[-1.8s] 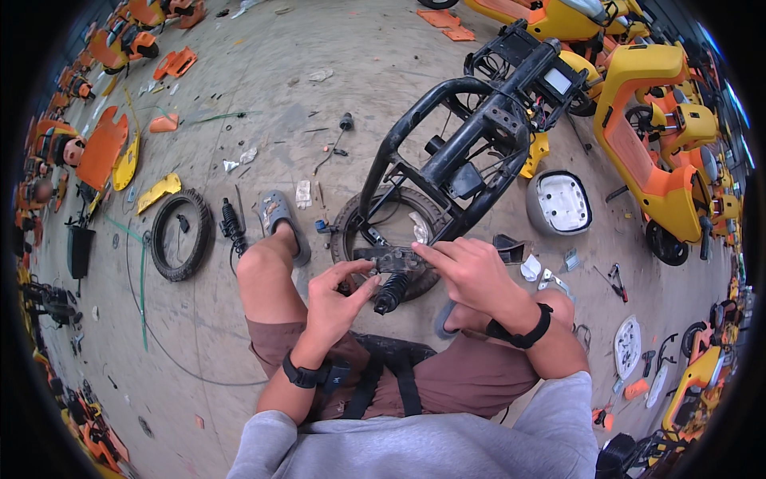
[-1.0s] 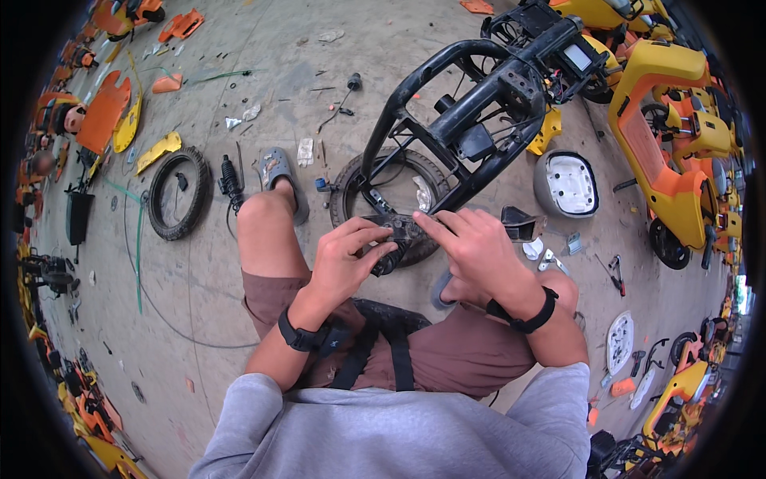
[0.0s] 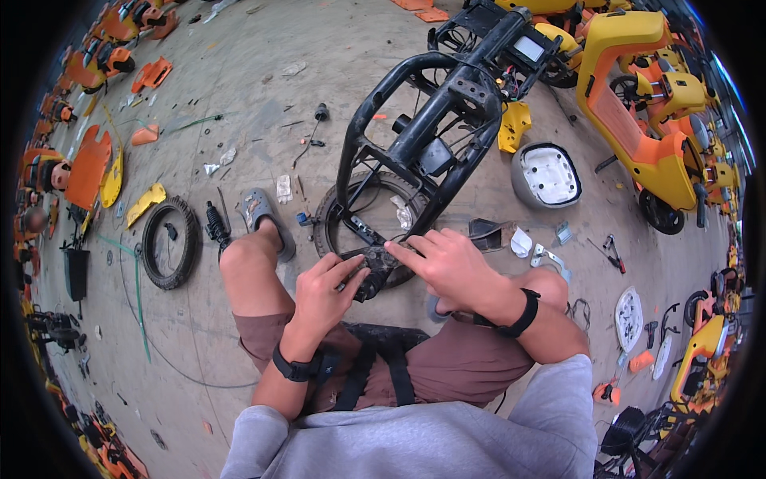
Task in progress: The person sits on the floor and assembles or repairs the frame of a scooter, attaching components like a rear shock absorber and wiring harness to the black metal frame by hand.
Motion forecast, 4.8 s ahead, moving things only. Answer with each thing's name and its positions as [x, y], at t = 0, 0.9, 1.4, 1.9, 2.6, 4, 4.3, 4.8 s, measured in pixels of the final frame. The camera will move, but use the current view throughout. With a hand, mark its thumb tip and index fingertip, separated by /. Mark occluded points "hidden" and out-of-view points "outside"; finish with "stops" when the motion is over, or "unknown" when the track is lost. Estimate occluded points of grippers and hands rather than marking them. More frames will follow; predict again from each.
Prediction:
black metal kickstand with spring and mounting plate: [383, 260] [382, 264] [383, 259] [385, 262] [379, 260] [466, 226] [531, 170] [531, 95]
left hand: [365, 273]/[361, 258] [361, 273]/[359, 257] [364, 274]/[365, 256] [364, 273]/[359, 258] [331, 252]/[322, 243] [312, 242]/[308, 225] [360, 238]/[365, 231] [438, 97]/[437, 78]
right hand: [434, 274]/[393, 242] [423, 270]/[391, 247] [424, 266]/[395, 243] [425, 266]/[395, 246] [418, 264]/[392, 243] [480, 251]/[464, 210] [544, 198]/[538, 157] [550, 114]/[540, 85]

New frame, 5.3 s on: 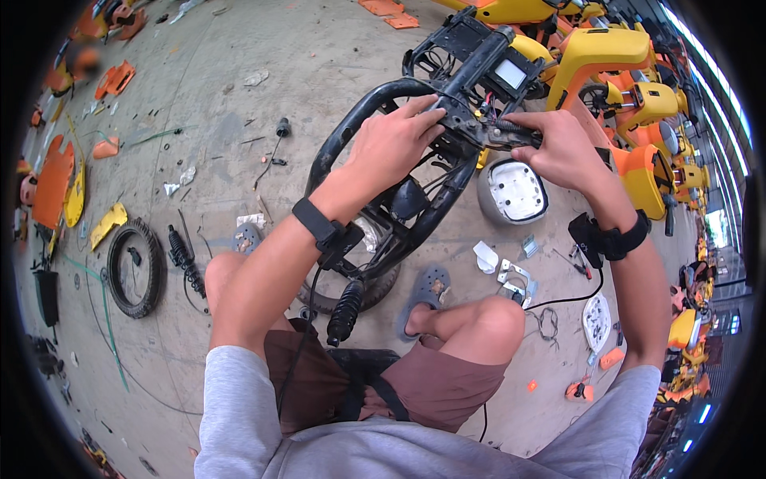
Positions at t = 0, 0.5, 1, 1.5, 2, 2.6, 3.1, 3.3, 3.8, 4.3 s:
black metal kickstand with spring and mounting plate: [509, 135] [506, 144] [506, 141] [524, 150] [568, 166] [562, 162] [558, 163] [566, 165] [558, 163] [553, 162]
right hand: [521, 153]/[511, 120] [517, 166]/[510, 134] [513, 160]/[506, 128] [477, 133]/[479, 127] [471, 132]/[484, 127] [466, 131]/[479, 124] [465, 133]/[479, 127] [470, 137]/[479, 132] stops

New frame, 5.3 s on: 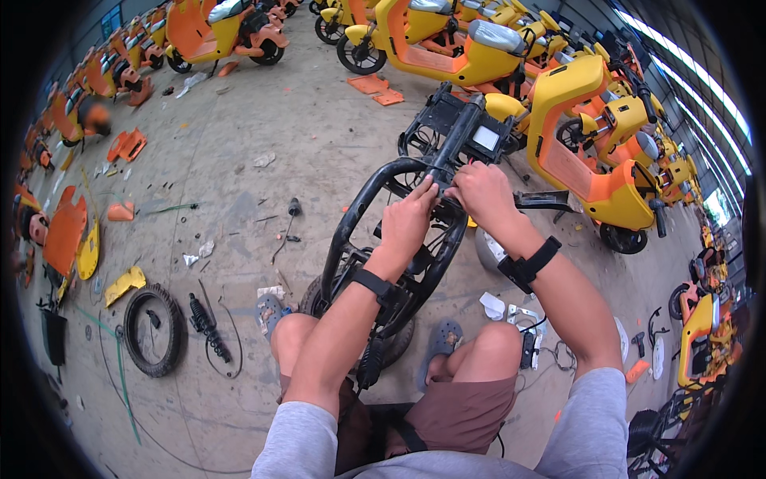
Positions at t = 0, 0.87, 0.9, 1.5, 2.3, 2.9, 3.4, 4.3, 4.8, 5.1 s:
black metal kickstand with spring and mounting plate: [529, 200] [527, 201] [528, 202] [524, 202] [514, 197] [523, 202] [525, 201] [519, 201] [503, 201] [500, 203]
right hand: [449, 197]/[460, 190] [452, 194]/[458, 187] [451, 194]/[457, 186] [450, 196]/[458, 186] [452, 193]/[453, 190] [451, 197]/[456, 189] [453, 197]/[458, 191] [452, 196]/[457, 191] [461, 236]/[459, 217] [498, 233]/[491, 233]

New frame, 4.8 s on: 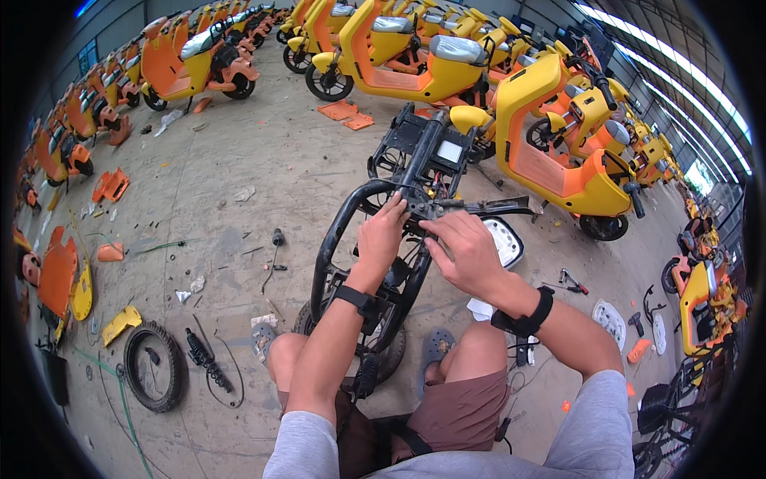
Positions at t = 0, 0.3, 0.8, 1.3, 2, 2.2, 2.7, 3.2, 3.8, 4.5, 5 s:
left hand: [407, 214]/[404, 204] [407, 214]/[404, 202] [399, 226]/[402, 199] [383, 221]/[382, 201] [408, 200]/[402, 190] [412, 204]/[407, 192] [413, 207]/[412, 198] stops
right hand: [433, 244]/[430, 227] [470, 237]/[464, 238] [455, 207]/[472, 197] [450, 206]/[461, 200] [452, 211]/[466, 203] [452, 211]/[467, 203] [453, 209]/[465, 203] stops

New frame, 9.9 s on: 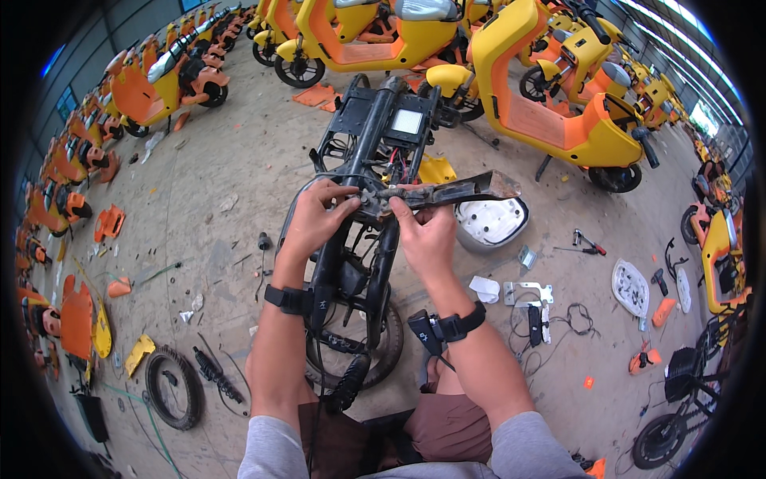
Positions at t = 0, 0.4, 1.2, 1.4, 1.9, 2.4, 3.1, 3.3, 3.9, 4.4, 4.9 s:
black metal kickstand with spring and mounting plate: [431, 194] [430, 193] [431, 195] [432, 194] [433, 193] [432, 194] [431, 182] [433, 180] [429, 181] [429, 177] [432, 184]
left hand: [356, 204]/[354, 193] [358, 202]/[351, 193] [353, 201]/[352, 192] [353, 201]/[351, 192] [352, 200]/[352, 193] [349, 201]/[349, 193] [341, 199]/[345, 186] [339, 201]/[343, 184] [346, 203]/[346, 184] stops

